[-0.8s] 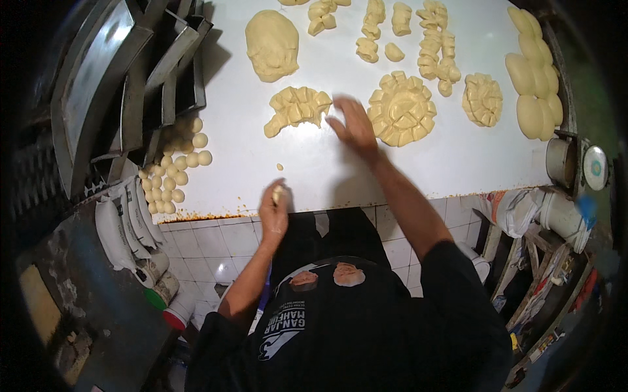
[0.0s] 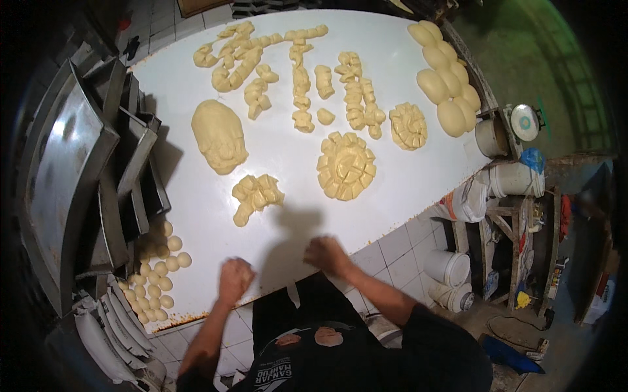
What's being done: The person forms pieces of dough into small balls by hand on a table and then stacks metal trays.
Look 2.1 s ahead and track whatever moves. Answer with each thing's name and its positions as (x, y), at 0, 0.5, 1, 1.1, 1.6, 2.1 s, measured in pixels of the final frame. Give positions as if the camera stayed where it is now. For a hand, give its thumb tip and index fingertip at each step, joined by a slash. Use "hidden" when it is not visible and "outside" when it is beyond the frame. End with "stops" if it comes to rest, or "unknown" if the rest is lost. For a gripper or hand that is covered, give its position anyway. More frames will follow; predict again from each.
small dough ball: (258, 256) (259, 243) hidden hidden hidden (175, 295)
left hand: (259, 265)/(254, 260) (265, 243)/(259, 242) (254, 267)/(249, 268) (244, 248)/(237, 250) (252, 265)/(246, 265) (242, 267)/(233, 262)
right hand: (300, 256)/(302, 246) (276, 239)/(283, 231) (298, 250)/(298, 239) (287, 231)/(293, 223) (297, 238)/(302, 232) (250, 229)/(248, 215)

